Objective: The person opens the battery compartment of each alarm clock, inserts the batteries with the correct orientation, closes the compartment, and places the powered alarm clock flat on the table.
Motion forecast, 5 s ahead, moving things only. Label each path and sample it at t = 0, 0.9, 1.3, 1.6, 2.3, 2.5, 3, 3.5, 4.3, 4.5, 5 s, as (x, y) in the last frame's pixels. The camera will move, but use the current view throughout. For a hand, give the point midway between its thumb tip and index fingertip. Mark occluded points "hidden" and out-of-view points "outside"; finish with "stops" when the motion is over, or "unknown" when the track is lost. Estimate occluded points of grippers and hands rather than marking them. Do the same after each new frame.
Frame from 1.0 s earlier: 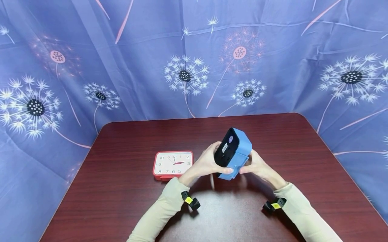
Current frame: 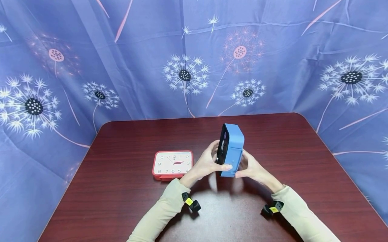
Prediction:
blue alarm clock: (231, 150) (230, 149) (228, 152) (226, 155) (226, 160) (227, 160) (227, 159) (229, 159) (230, 160) (227, 157) (226, 155)
left hand: (229, 152) (228, 149) (225, 143) (221, 137) (222, 141) (223, 142) (220, 144) (218, 145) (216, 151) (214, 148) (214, 146)
right hand: (233, 158) (232, 158) (234, 160) (233, 162) (235, 166) (236, 166) (240, 163) (243, 159) (245, 155) (245, 151) (241, 154)

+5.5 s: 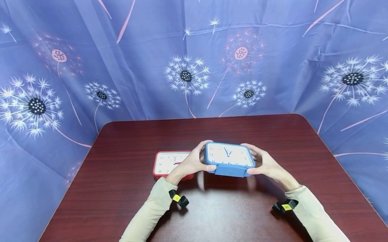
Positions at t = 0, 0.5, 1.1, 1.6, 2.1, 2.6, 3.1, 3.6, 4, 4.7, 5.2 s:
left hand: (216, 153) (218, 159) stops

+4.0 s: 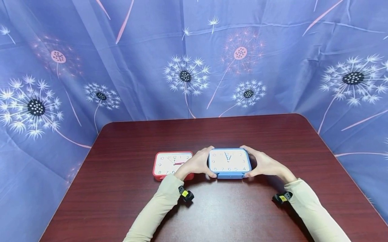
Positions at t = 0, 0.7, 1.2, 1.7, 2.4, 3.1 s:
right hand: (243, 161) (244, 161) (244, 161) (244, 160) (244, 160) (247, 152)

